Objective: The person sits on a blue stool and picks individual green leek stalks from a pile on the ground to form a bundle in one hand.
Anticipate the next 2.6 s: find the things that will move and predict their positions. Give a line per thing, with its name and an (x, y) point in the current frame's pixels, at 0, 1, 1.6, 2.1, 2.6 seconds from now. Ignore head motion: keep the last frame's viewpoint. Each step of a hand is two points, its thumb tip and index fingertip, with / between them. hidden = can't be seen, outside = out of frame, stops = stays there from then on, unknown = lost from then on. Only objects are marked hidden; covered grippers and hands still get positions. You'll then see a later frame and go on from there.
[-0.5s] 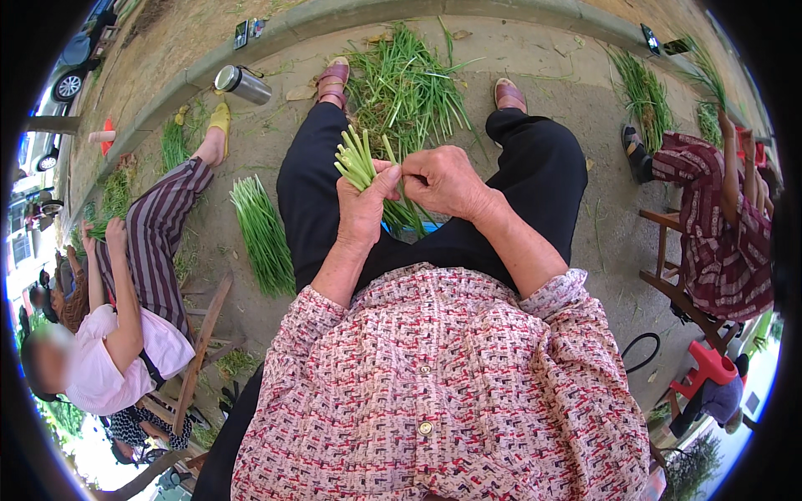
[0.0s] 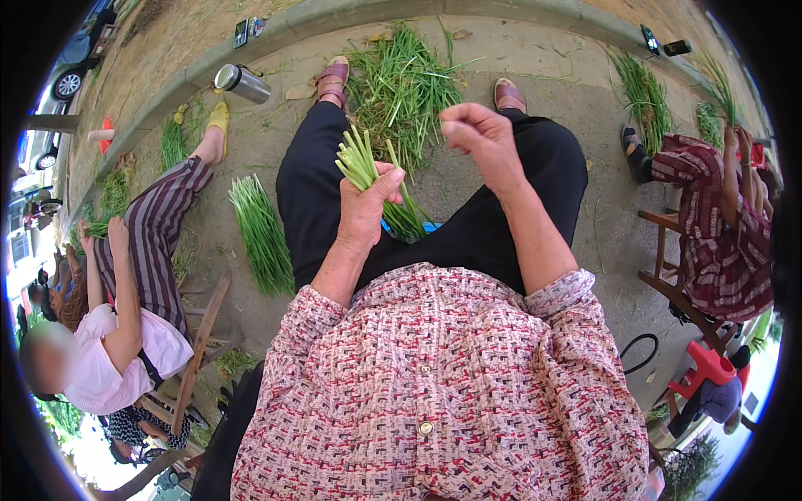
bundle of green leek stalks: (381, 190) (393, 189) (344, 196) (342, 201) (343, 187)
left hand: (399, 172)/(397, 173) (419, 184)/(416, 180) (319, 157)/(330, 176) (333, 166)/(334, 187) (347, 170)/(361, 177)
right hand: (449, 120)/(443, 121) (403, 160)/(403, 157) (501, 95)/(496, 89) (423, 143)/(412, 131) (399, 145)/(392, 136)

